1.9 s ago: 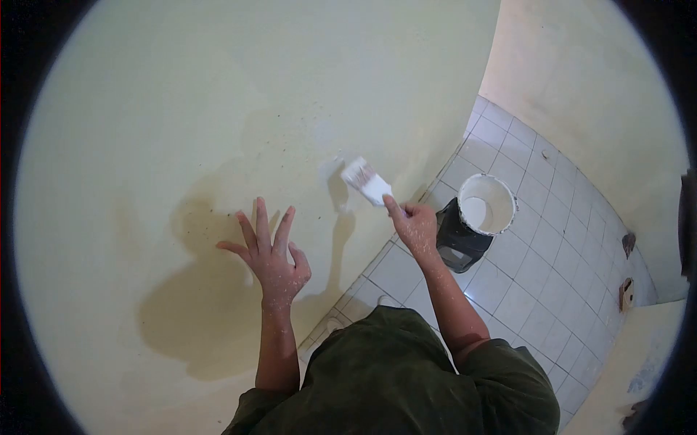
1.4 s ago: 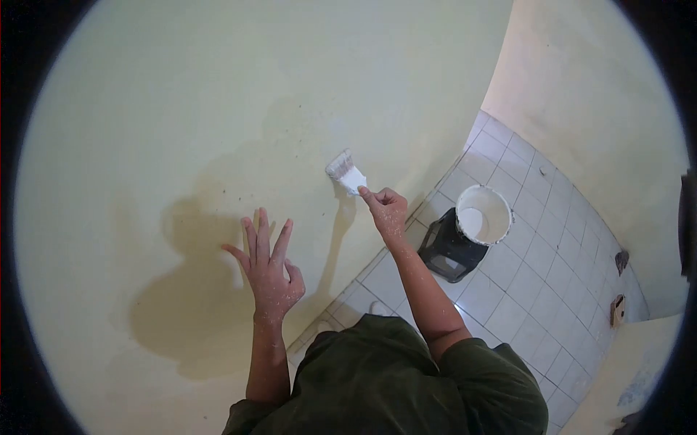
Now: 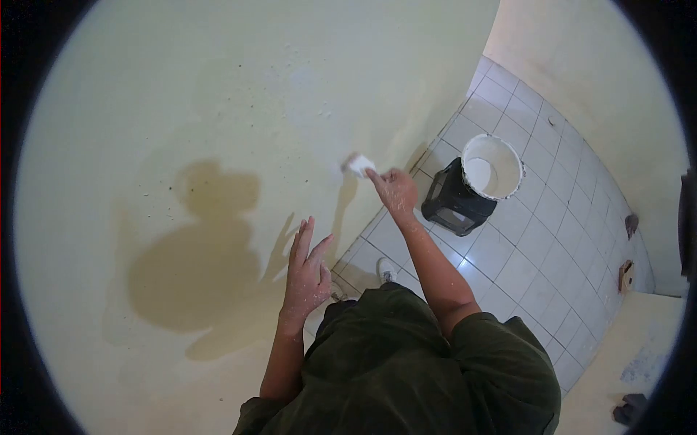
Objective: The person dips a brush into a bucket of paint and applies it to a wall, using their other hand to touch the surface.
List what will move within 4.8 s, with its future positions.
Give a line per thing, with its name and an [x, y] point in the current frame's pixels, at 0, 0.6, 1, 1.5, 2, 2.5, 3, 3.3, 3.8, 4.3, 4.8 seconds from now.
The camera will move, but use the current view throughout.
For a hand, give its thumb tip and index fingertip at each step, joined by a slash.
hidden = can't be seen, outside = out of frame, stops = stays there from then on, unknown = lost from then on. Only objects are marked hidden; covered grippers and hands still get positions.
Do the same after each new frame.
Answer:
white paintbrush: [363, 166] [361, 176] [369, 171] [341, 139] [368, 179] [335, 118] [370, 187] [349, 133] [339, 158] [368, 190] [372, 177]
left hand: [320, 267]/[331, 237] [327, 263]/[337, 233] [323, 266]/[333, 236] [330, 260]/[336, 222] [313, 267]/[316, 230] [333, 253]/[342, 216] [318, 245]/[326, 209] [313, 241]/[319, 206] [318, 242]/[324, 207] [320, 246]/[330, 211] [325, 250]/[334, 220]
right hand: [369, 174]/[384, 187] [369, 188]/[381, 198] [377, 179]/[389, 189] [355, 153]/[370, 167] [375, 184]/[384, 191] [355, 136]/[371, 154] [375, 190]/[388, 200] [366, 140]/[387, 157] [352, 167]/[370, 183] [374, 197]/[389, 207] [381, 191]/[396, 197]

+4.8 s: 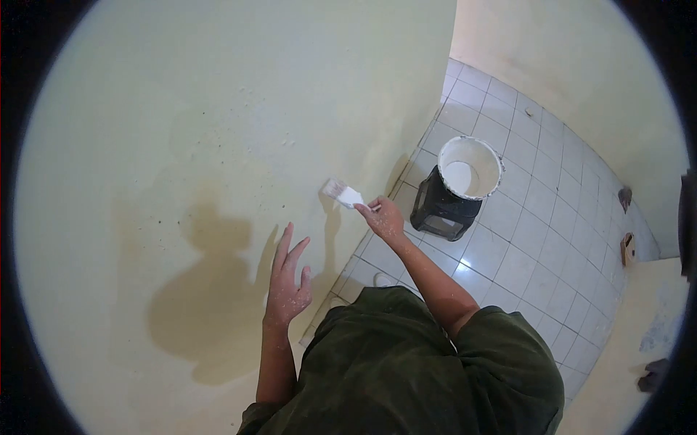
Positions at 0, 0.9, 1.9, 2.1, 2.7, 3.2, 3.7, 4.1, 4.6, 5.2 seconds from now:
white paintbrush: [346, 196] [329, 186] [334, 172] [355, 200] [322, 142] [352, 215] [295, 134] [311, 170] [333, 198] [241, 87]
left hand: [303, 268]/[307, 239] [259, 251]/[251, 202] [273, 253]/[266, 205] [300, 267]/[302, 219] [323, 279]/[324, 239] [320, 288]/[320, 254] [314, 290]/[315, 259] [312, 287]/[314, 255] [308, 275]/[308, 237] [276, 266]/[272, 225]
right hand: [356, 207]/[372, 212] [336, 198]/[348, 206] [341, 185]/[353, 193] [360, 206]/[370, 212] [339, 157]/[353, 168] [356, 220]/[368, 225] [315, 149]/[333, 167] [323, 181]/[338, 192] [343, 208]/[357, 205] [263, 110]/[281, 105]

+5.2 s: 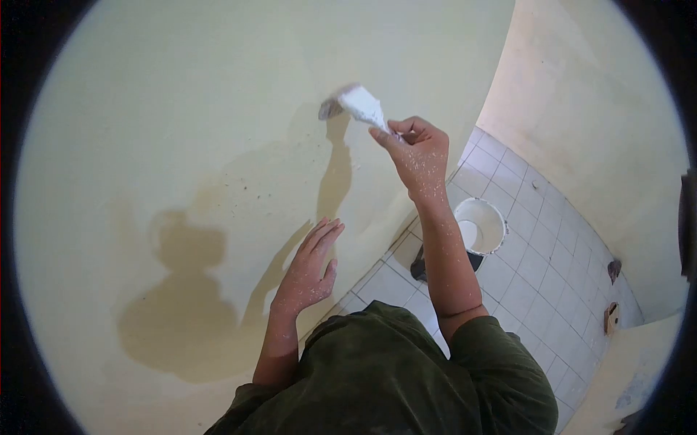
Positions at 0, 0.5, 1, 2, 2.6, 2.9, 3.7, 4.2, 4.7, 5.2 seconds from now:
white paintbrush: [362, 105] [363, 53] [359, 193] [357, 186] [363, 225] [369, 239] [363, 210] [369, 239] [367, 224] [359, 176]
left hand: [331, 264]/[341, 226] [326, 252]/[343, 215] [326, 260]/[343, 227] [318, 288]/[333, 259] [326, 275]/[340, 251] [329, 276]/[344, 254] [326, 280]/[340, 258] [331, 278]/[347, 259] [330, 285]/[347, 263] [323, 298]/[339, 271]
right hand: [377, 130]/[385, 132] [372, 96]/[381, 103] [364, 213]/[372, 217] [368, 208]/[378, 212] [369, 240]/[375, 243] [376, 254]/[382, 254] [368, 228]/[374, 228] [377, 254]/[381, 253] [373, 241]/[381, 239] [366, 198]/[374, 197]

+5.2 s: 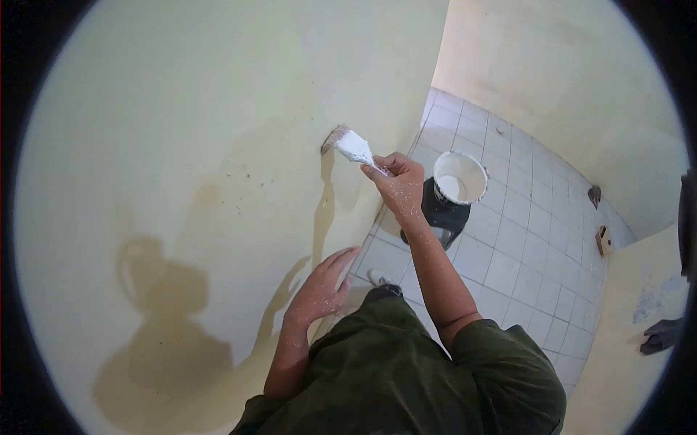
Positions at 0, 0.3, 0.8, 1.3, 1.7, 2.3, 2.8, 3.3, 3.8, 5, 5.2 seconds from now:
white paintbrush: [353, 147] [349, 85] [339, 124] [357, 140] [356, 13] [355, 170] [362, 125] [357, 156] [371, 187] [343, 130] [352, 189]
left hand: [348, 281]/[357, 248] [345, 286]/[353, 252] [340, 276]/[343, 235] [330, 223]/[334, 173] unknown
right hand: [365, 167]/[372, 164] [363, 115]/[371, 113] [355, 151]/[367, 157] [389, 154]/[393, 143] [390, 46]/[391, 47] [371, 187]/[373, 186] [383, 139]/[385, 134] [371, 169]/[377, 175] [388, 197]/[388, 193] [367, 152]/[371, 152] [369, 202]/[370, 200]

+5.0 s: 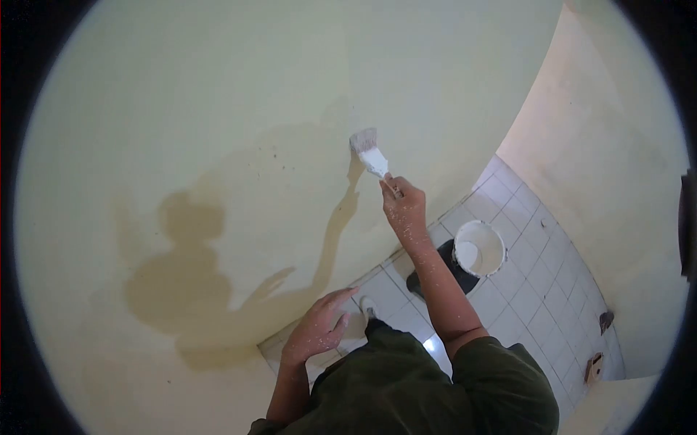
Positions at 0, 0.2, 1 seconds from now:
white paintbrush: [372, 159] [368, 212] [375, 153]
left hand: [347, 317]/[353, 289] [342, 317]/[342, 280] [341, 316]/[353, 285]
right hand: [384, 184]/[389, 185] [377, 229]/[379, 228] [389, 180]/[393, 187]

